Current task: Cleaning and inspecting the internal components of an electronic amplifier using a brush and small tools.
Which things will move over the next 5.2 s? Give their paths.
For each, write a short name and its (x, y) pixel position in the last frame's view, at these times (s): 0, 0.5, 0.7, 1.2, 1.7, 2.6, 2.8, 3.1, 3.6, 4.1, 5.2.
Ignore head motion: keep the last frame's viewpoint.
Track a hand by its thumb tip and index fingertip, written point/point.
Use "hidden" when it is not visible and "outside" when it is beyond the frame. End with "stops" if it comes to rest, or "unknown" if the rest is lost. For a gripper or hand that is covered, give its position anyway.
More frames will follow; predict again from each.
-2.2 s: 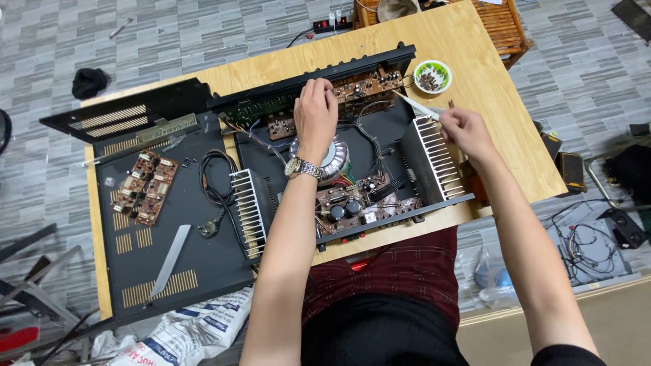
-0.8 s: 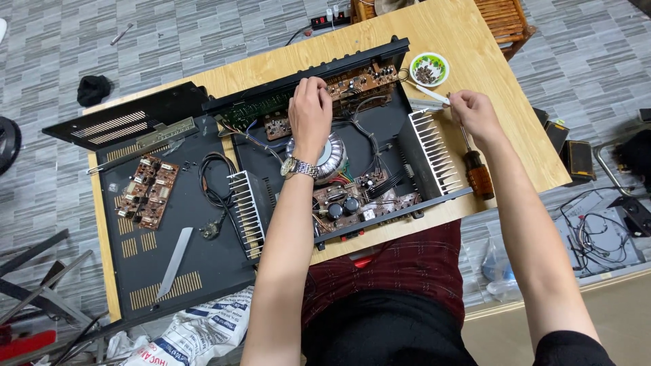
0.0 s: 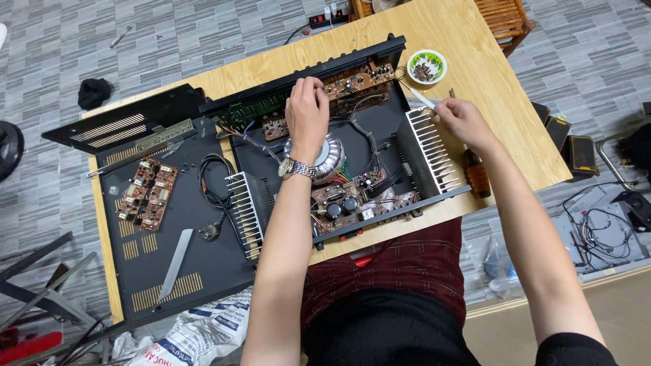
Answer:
white-handled toothbrush: (421, 99) (423, 93) (418, 88) (420, 92) (429, 94) (473, 97) (458, 109) (396, 125) (385, 63) (368, 67) (369, 66)
left hand: (319, 90)/(322, 89) (319, 90)/(322, 89) (318, 90)/(321, 90) (320, 91)/(322, 90) (321, 91)/(323, 91) (321, 93)/(321, 92) (327, 93)/(327, 91) (341, 90)/(341, 89) (350, 99)/(350, 102) (344, 99)/(341, 98) (341, 100)/(338, 96)
right hand: (437, 103)/(436, 116) (436, 96)/(435, 117) (426, 94)/(430, 113) (430, 95)/(436, 109) (439, 95)/(447, 110) (488, 102)/(497, 121) (475, 121)/(472, 131) (413, 146)/(414, 152) (385, 82)/(375, 91) (365, 84)/(359, 97) (367, 80)/(361, 98)

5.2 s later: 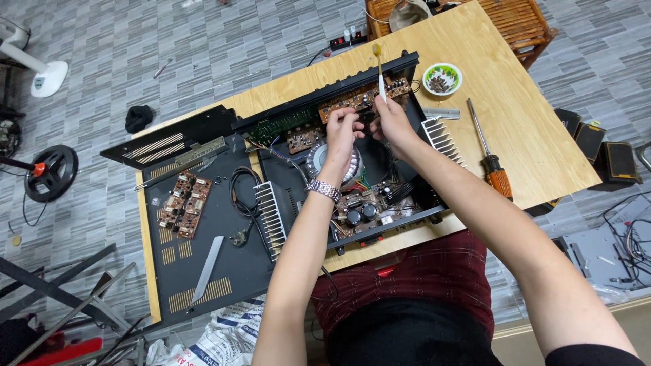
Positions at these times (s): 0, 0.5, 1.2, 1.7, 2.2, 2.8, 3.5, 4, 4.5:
left hand: (355, 114)/(352, 110) (355, 120)/(354, 111) (351, 125)/(354, 111) stops

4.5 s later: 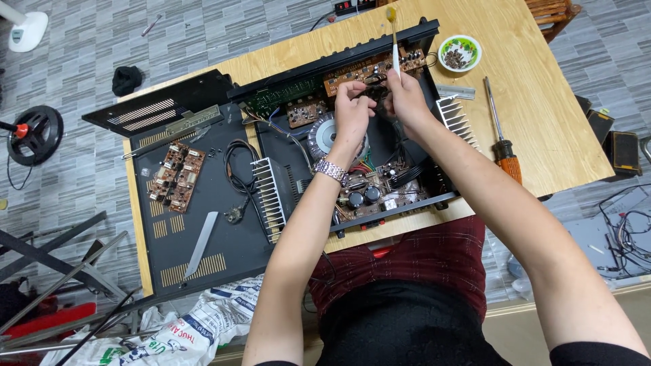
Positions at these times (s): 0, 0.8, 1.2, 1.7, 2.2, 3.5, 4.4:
white-handled toothbrush: (395, 50) (408, 65) (415, 95) (425, 70) (418, 98) (413, 108) (419, 99)
left hand: (363, 101)/(364, 88) (374, 102)/(373, 88) (376, 98)/(376, 89) (386, 97)/(385, 93) (386, 102)/(387, 78) (386, 106)/(388, 74) (380, 96)/(385, 88)
right hand: (393, 68)/(387, 87) (416, 97)/(417, 103) (433, 118)/(425, 125) (417, 120)/(415, 96) (432, 108)/(416, 99) (427, 113)/(412, 109) (429, 104)/(421, 98)

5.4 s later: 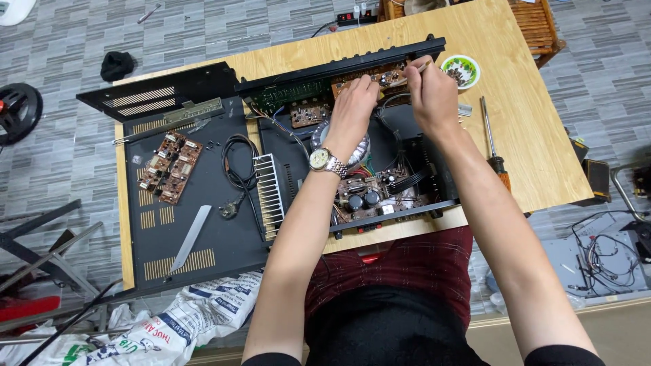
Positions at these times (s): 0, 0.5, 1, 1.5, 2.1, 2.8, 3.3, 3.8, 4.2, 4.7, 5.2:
left hand: (370, 99)/(373, 97) (370, 96)/(372, 94) (370, 94)/(371, 94) (374, 97)/(374, 94) (369, 97)/(375, 82) (370, 96)/(374, 87) (365, 96)/(375, 86) (368, 94)/(373, 88) (359, 94)/(374, 83) (358, 101)/(371, 89) (369, 94)/(375, 92)
right hand: (411, 68)/(410, 71) (413, 66)/(408, 77) (424, 55)/(413, 71) (414, 59)/(406, 72) (434, 53)/(417, 70) (436, 52)/(422, 70) (443, 52)/(425, 67) (441, 56)/(426, 67) (445, 53)/(427, 68) (448, 53)/(429, 68) (451, 53)/(430, 67)

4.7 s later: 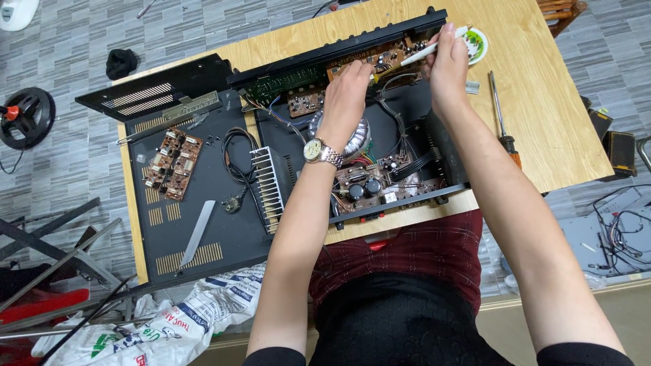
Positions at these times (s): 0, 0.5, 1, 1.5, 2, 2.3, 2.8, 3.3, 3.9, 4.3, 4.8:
white-handled toothbrush: (421, 54) (422, 53) (424, 53) (424, 54) (421, 50) (421, 47) (414, 51) (418, 50) (431, 49) (416, 60) (460, 78)
left hand: (357, 86)/(370, 72) (368, 77)/(374, 75) (371, 77)/(372, 77) (371, 77)/(372, 78) (373, 82)/(375, 77) (373, 84)/(375, 81) (370, 79)/(369, 74) (370, 79)/(373, 71) (378, 78)/(377, 72) (381, 94)/(382, 82) (379, 105)/(376, 101)
right hand: (453, 26)/(433, 44) (456, 26)/(433, 44) (458, 26)/(434, 43) (457, 26)/(435, 45) (427, 32)/(421, 43) (409, 48)/(408, 52) (402, 53)/(401, 53) (405, 43)/(407, 60) (431, 35)/(422, 50) (407, 53)/(408, 66) (457, 69)/(438, 63)

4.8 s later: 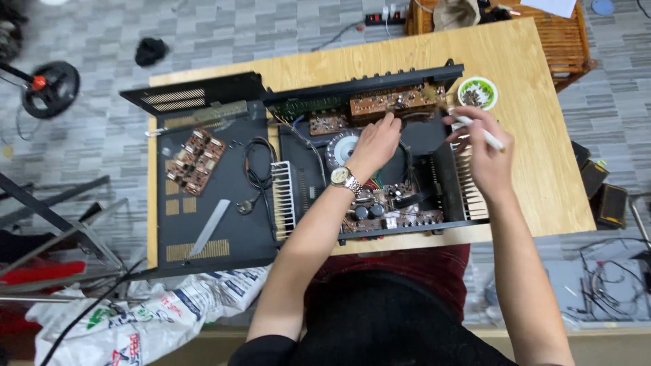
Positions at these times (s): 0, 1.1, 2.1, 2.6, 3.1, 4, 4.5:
white-handled toothbrush: (475, 128) (478, 129) (444, 127) (463, 136) (446, 122) (441, 118) (453, 129)
left hand: (396, 133)/(394, 129) (391, 153)/(393, 128) (391, 157)/(392, 131) stops
right hand: (474, 120)/(457, 111) (508, 137)/(497, 131) (463, 134)/(457, 127) (482, 149)/(476, 141) (459, 132)/(454, 121) (456, 127)/(450, 117) (472, 139)/(466, 133)

